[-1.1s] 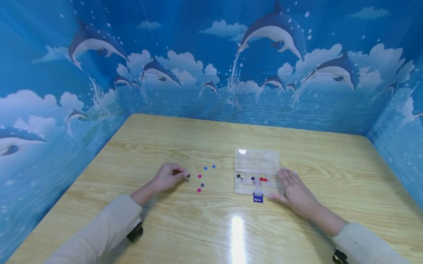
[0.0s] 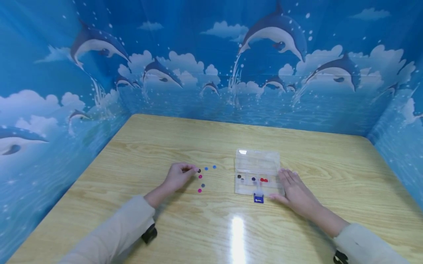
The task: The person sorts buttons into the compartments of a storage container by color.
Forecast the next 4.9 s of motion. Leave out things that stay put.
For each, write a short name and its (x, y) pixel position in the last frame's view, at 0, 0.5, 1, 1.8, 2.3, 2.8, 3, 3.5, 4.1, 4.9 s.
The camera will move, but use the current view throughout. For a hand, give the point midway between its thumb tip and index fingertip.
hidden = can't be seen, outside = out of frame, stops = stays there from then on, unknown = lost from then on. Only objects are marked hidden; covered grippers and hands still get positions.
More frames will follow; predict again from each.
dark navy button: (199, 171) (206, 169) (210, 166) (223, 165) (230, 166) (237, 167) (240, 167) (248, 172) (253, 178) (254, 178)
left hand: (197, 170) (203, 168) (208, 166) (221, 164) (228, 164) (235, 166) (238, 166) (246, 171) (252, 176) (252, 174)

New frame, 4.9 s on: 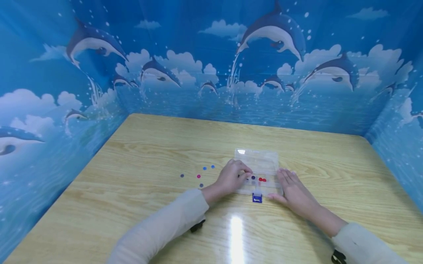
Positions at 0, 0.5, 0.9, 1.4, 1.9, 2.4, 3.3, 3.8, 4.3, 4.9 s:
left hand: (251, 174) (242, 167) (237, 165) (231, 166) (223, 165) (217, 165) (207, 165) (204, 169) (201, 172) (199, 175)

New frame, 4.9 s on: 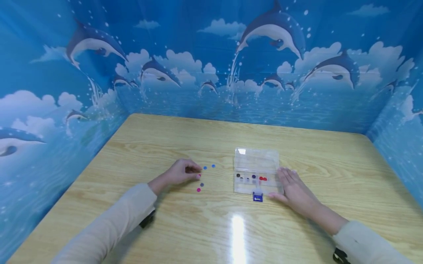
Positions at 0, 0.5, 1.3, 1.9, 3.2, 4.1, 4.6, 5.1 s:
pink button: (200, 175) (199, 176) (201, 177) (202, 176) (202, 177) (209, 172) (215, 172) (220, 174)
left hand: (200, 175) (199, 175) (200, 176) (201, 177) (201, 175) (208, 172) (212, 172) (219, 173)

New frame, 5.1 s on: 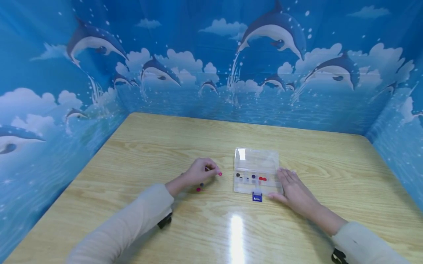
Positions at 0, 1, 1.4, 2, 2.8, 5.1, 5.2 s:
pink button: (220, 174) (233, 178) (238, 180) (244, 184) (243, 190) stops
left hand: (219, 173) (232, 177) (237, 179) (242, 183) (243, 182) (213, 177) (212, 177)

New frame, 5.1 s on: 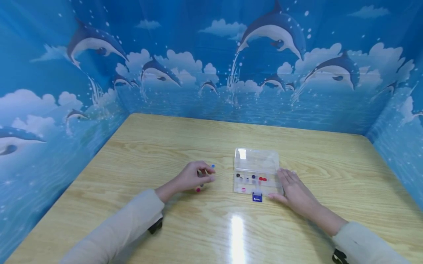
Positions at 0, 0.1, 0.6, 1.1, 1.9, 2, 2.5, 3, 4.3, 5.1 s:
pink button: (198, 190) (198, 190) (198, 190) (198, 190) (199, 189) (199, 189) (198, 188) (198, 187) (204, 181) (212, 178)
left hand: (213, 177) (212, 178) (205, 183) (201, 188) (200, 190) (200, 191) (199, 191) (198, 190) (203, 181) (210, 178)

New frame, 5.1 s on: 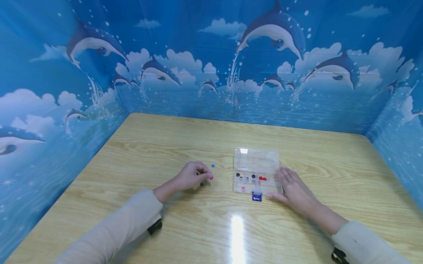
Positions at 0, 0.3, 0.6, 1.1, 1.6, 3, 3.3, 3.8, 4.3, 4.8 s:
pink button: (211, 177) (213, 177) (217, 177) (224, 176) (231, 178) (244, 185) stops
left hand: (210, 177) (213, 176) (216, 176) (224, 176) (231, 177) (244, 183) (245, 183) (237, 177) (233, 175) (227, 173)

